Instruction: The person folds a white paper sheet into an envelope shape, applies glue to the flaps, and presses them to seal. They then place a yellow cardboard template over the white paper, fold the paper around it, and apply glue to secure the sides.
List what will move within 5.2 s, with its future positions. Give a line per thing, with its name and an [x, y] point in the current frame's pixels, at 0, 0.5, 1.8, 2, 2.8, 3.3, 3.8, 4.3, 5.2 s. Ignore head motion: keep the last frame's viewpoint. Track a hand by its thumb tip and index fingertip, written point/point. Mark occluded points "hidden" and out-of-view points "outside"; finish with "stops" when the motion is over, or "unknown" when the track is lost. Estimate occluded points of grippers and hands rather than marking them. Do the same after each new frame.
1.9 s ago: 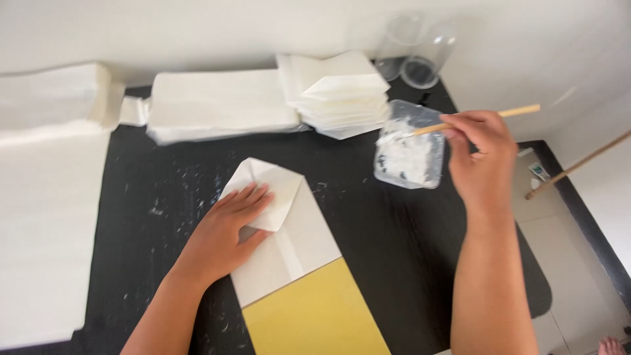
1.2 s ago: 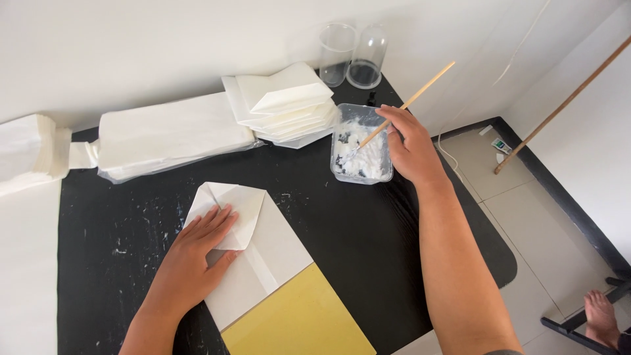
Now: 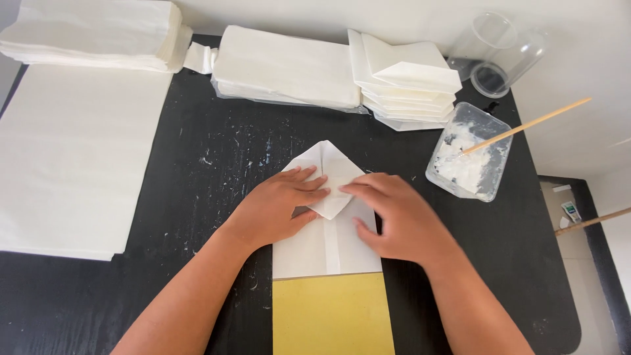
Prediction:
left hand: [318, 214]/[329, 191] [318, 205]/[328, 176] [307, 214]/[307, 198] [300, 215]/[302, 205] [311, 214]/[313, 188] [298, 210]/[300, 199] [320, 214]/[320, 185] [301, 206]/[300, 206] [298, 206]/[293, 201]
right hand: [358, 219]/[343, 193] [339, 211]/[334, 195] [330, 207]/[322, 181] [333, 204]/[328, 176] [353, 206]/[346, 198] [335, 203]/[327, 179] [340, 206]/[334, 188] [339, 211]/[327, 187] [344, 198]/[339, 178]

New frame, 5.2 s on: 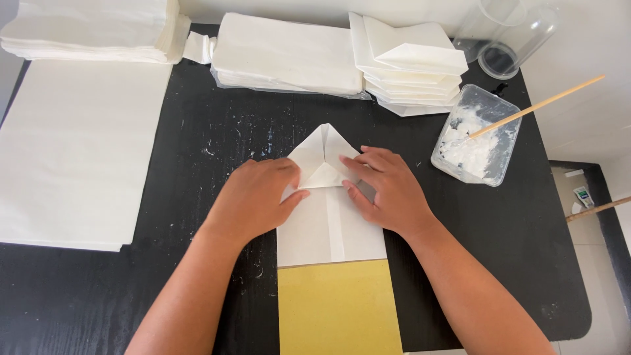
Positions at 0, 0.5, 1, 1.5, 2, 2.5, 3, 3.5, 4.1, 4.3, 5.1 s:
wooden glue stick: [532, 108] [532, 108] [532, 108] [532, 108] [542, 110] [567, 108] outside [614, 96] [607, 99] outside [523, 134]
folded white paper bag: [329, 201] [329, 200] [330, 202] [331, 205] [333, 209] [335, 210] [335, 209] [336, 208] [336, 209] [336, 209] [335, 229]
left hand: [301, 195]/[295, 190] [307, 200]/[305, 189] [328, 213]/[326, 174] [312, 196]/[298, 190] [323, 208]/[321, 164] [320, 206]/[320, 164] [322, 206]/[322, 165] [323, 208]/[322, 165] [323, 208]/[316, 157] [323, 209]/[315, 157] [345, 226]/[350, 187]
right hand: [347, 185]/[341, 166] [349, 189]/[343, 175] [355, 194]/[351, 187] [515, 122]/[511, 123] [535, 115]/[533, 107] [543, 112]/[542, 107] [587, 118]/[587, 113] [549, 116]/[550, 109] [545, 118]/[538, 114] [587, 117]/[587, 114] [497, 133]/[513, 130]

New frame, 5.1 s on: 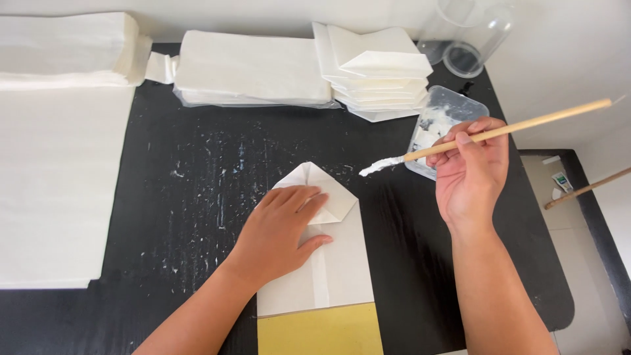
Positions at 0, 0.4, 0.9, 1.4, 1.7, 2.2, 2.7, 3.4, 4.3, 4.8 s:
wooden glue stick: [485, 135] [434, 152] [393, 170] [390, 168] [388, 175] [392, 169] [404, 159] [400, 153] [409, 151] [416, 159]
yellow cardboard template: [318, 333] [332, 334] stops
left hand: [324, 238]/[327, 198] [342, 237]/[330, 187] stops
right hand: [463, 134]/[477, 130] [398, 155]/[412, 149] [347, 175]/[361, 165] [344, 175]/[355, 166] [338, 180]/[350, 171] [343, 173]/[355, 167] [360, 159]/[372, 157] [357, 156]/[369, 154] [367, 147]/[380, 148] [372, 155]/[388, 151]

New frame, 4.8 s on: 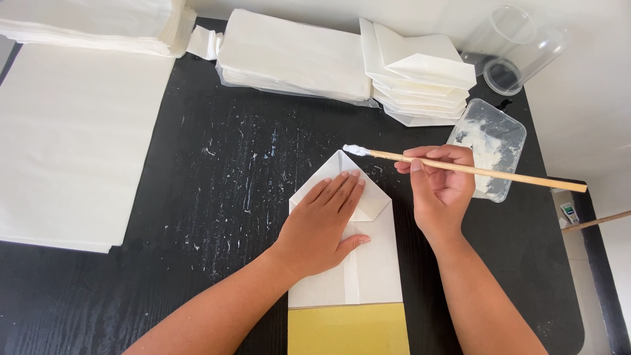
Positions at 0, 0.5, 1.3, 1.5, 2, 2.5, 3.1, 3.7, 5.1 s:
wooden glue stick: [463, 169] [459, 175] [456, 179] [463, 181] [472, 181] [468, 181] [483, 178] [471, 151] [487, 169]
right hand: [414, 159]/[432, 157] [404, 168]/[420, 167] [403, 169]/[418, 172] [411, 170]/[425, 173] [420, 173]/[434, 176] [415, 171]/[427, 174] [423, 172]/[437, 175] [430, 146]/[443, 147] [437, 161]/[451, 155]

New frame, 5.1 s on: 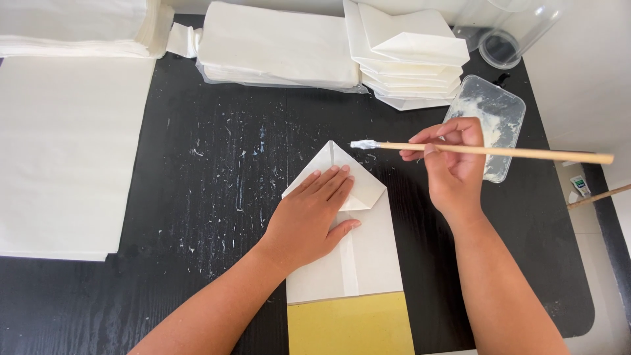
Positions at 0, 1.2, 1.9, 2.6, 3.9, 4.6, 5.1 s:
wooden glue stick: [479, 150] [467, 152] [606, 120] [537, 105] stops
folded white paper bag: [340, 224] [341, 224] [343, 228] [348, 234] [342, 232] stops
left hand: [356, 222]/[351, 181] [356, 221]/[352, 181] [353, 219]/[356, 179] [337, 191]/[323, 146] [334, 199]/[336, 150] [333, 198]/[338, 176] [336, 204]/[328, 141]
right hand: [428, 145]/[442, 137] [419, 148]/[430, 137] [582, 110]/[622, 90] [546, 105]/[562, 102] [343, 174]/[343, 138] [359, 191]/[347, 158] [360, 182]/[356, 146]

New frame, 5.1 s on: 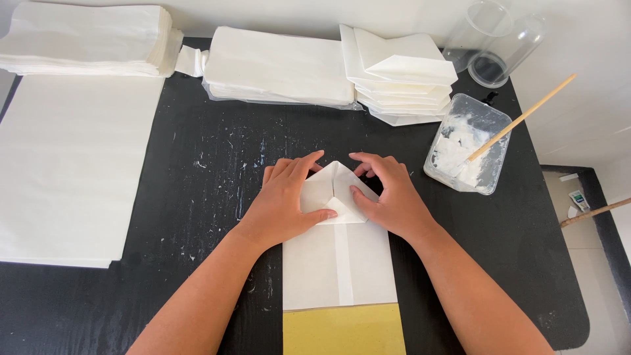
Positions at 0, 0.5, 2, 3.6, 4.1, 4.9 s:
left hand: [330, 214]/[323, 155] [330, 214]/[324, 160] [329, 216]/[315, 190] [358, 276]/[353, 245] unknown
right hand: [353, 193]/[350, 159] [360, 198]/[355, 161] [354, 209]/[342, 204] unknown

